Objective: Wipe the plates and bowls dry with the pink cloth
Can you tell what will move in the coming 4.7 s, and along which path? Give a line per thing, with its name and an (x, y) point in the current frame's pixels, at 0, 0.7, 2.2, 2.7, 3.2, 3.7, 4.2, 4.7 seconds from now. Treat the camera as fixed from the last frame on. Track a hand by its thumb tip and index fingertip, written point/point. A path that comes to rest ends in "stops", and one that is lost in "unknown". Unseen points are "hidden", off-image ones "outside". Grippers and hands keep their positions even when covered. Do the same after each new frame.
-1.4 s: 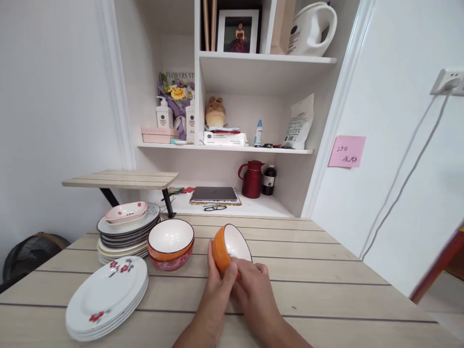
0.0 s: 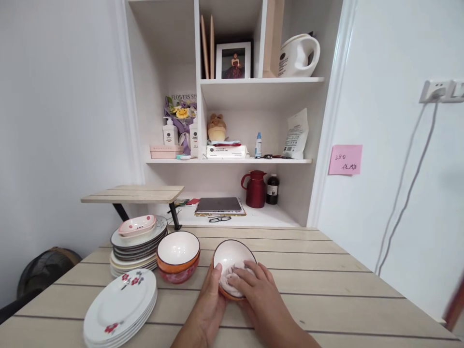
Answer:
pale pink cloth: (235, 277) (233, 284) (233, 275) (235, 282) (235, 289) (244, 286) (243, 291) (244, 287)
left hand: (221, 263)/(229, 256) (219, 266)/(228, 258) (221, 259)/(226, 251) (229, 268)/(220, 248) (228, 268)/(222, 248) (225, 266)/(222, 247) (234, 273)/(221, 250) (226, 266)/(228, 253)
right hand: (247, 297)/(227, 284) (240, 304)/(222, 286) (241, 286)/(233, 289) (234, 307)/(223, 287) (235, 317)/(230, 290) (239, 319)/(237, 299) (238, 297)/(232, 296) (253, 291)/(240, 293)

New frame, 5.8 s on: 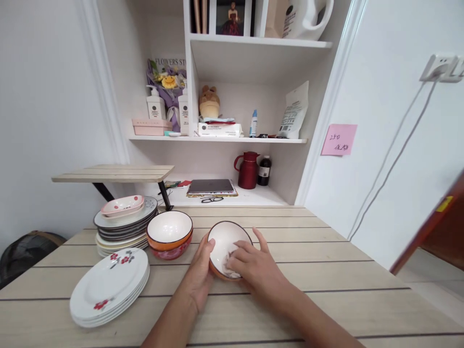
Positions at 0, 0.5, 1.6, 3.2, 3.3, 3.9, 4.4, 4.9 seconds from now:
pale pink cloth: (231, 265) (229, 256) (226, 265) (229, 255) stops
right hand: (242, 269)/(230, 272) (232, 276)/(219, 264) (239, 287)/(217, 263) (232, 273)/(221, 270) (232, 273)/(223, 268) (229, 279)/(226, 276) (236, 277)/(225, 273) (227, 277)/(226, 275)

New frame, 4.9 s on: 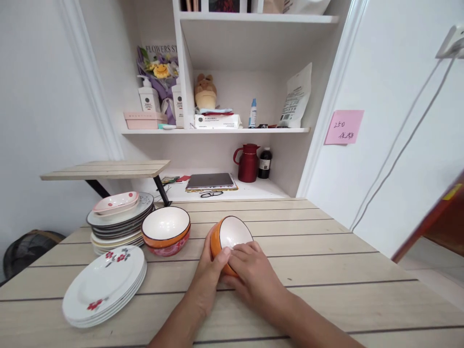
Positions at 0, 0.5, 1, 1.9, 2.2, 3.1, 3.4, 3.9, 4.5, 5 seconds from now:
orange bowl with white inside: (231, 243) (224, 248) (226, 244) (227, 249) (227, 233) (230, 239) (228, 240) (228, 241) (227, 242) (226, 244)
left hand: (225, 245)/(219, 227) (204, 236)/(224, 234) (206, 235)/(205, 221) (213, 241)/(212, 222) (204, 233)/(209, 219) (224, 243)/(224, 227) (213, 238)/(226, 230) (211, 239)/(225, 229) (214, 242)/(204, 226) (216, 249)/(217, 226)
right hand: (224, 273)/(223, 272) (229, 278)/(220, 269) (229, 275)/(218, 266) (240, 272)/(230, 273) (230, 257)/(227, 250) (226, 268)/(219, 263) (242, 259)/(226, 261) (235, 263)/(219, 261) (232, 269)/(215, 260) (233, 268)/(216, 265)

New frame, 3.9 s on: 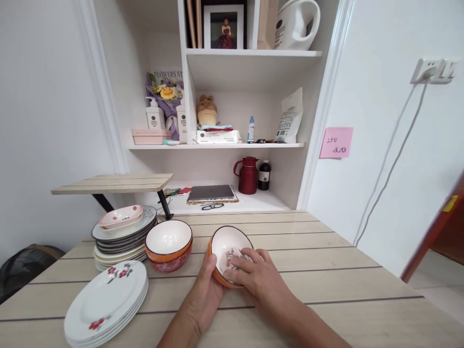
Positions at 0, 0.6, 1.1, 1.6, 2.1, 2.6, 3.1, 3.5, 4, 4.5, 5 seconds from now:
pale pink cloth: (231, 261) (230, 262) (229, 266) (231, 277) (229, 275) (230, 272) (224, 264) (228, 270) (230, 284) (229, 275) (231, 274)
left hand: (214, 253)/(228, 243) (217, 257)/(207, 240) (219, 263)/(219, 239) (219, 262)/(220, 242) (218, 262)/(221, 241) (218, 261)/(223, 245) (213, 256)/(213, 238) (219, 260)/(215, 239) (218, 261)/(217, 241) (209, 251)/(214, 237) (222, 257)/(207, 237)
right hand: (238, 279)/(222, 277) (235, 286)/(218, 276) (236, 284)/(218, 281) (239, 292)/(218, 267) (240, 293)/(217, 270) (241, 295)/(222, 261) (245, 280)/(226, 260) (240, 291)/(222, 258) (236, 314)/(217, 275) (245, 280)/(223, 278) (237, 285)/(219, 269)

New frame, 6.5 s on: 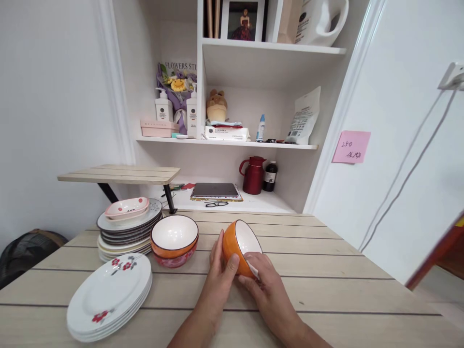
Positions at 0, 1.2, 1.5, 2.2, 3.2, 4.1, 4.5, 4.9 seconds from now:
orange bowl with white inside: (241, 247) (238, 254) (236, 255) (236, 257) (232, 260) (235, 250) (235, 254) (237, 255)
pale pink cloth: (253, 268) (238, 272) (236, 274) (240, 272) (241, 272) (234, 265) (240, 263) (237, 269)
right hand: (242, 275)/(236, 267) (244, 287)/(229, 276) (242, 289)/(226, 279) (234, 296)/(234, 284) (240, 291)/(236, 285) (242, 278)/(226, 270) (248, 273)/(233, 271) (240, 288)/(229, 279)

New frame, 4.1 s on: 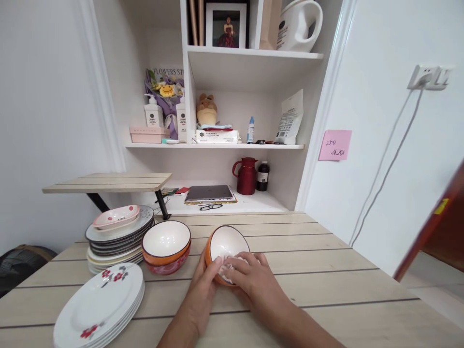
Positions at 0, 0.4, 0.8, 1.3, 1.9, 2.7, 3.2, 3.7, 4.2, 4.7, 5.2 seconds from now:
orange bowl with white inside: (227, 253) (227, 257) (228, 258) (234, 255) (231, 261) (230, 260) (231, 257) (230, 265) (228, 265) (233, 264) (225, 271)
pale pink cloth: (227, 269) (232, 266) (230, 272) (230, 265) (234, 272) (229, 272) (227, 268) (232, 280) (229, 281) (236, 299) (232, 284)
left hand: (220, 258)/(218, 240) (218, 258)/(223, 244) (212, 255)/(224, 247) (222, 262)/(218, 240) (214, 256)/(224, 245) (220, 260)/(215, 239) (215, 257)/(216, 239) (220, 264)/(217, 240) (198, 251)/(207, 238) (219, 265)/(214, 240) (205, 255)/(223, 251)
right hand: (235, 281)/(219, 274) (240, 275)/(225, 274) (232, 291)/(222, 283) (229, 284)/(225, 272) (242, 284)/(228, 281) (238, 289)/(223, 280) (231, 292)/(225, 276) (243, 297)/(229, 290) (233, 295)/(222, 287) (230, 298)/(221, 284) (241, 296)/(227, 293)

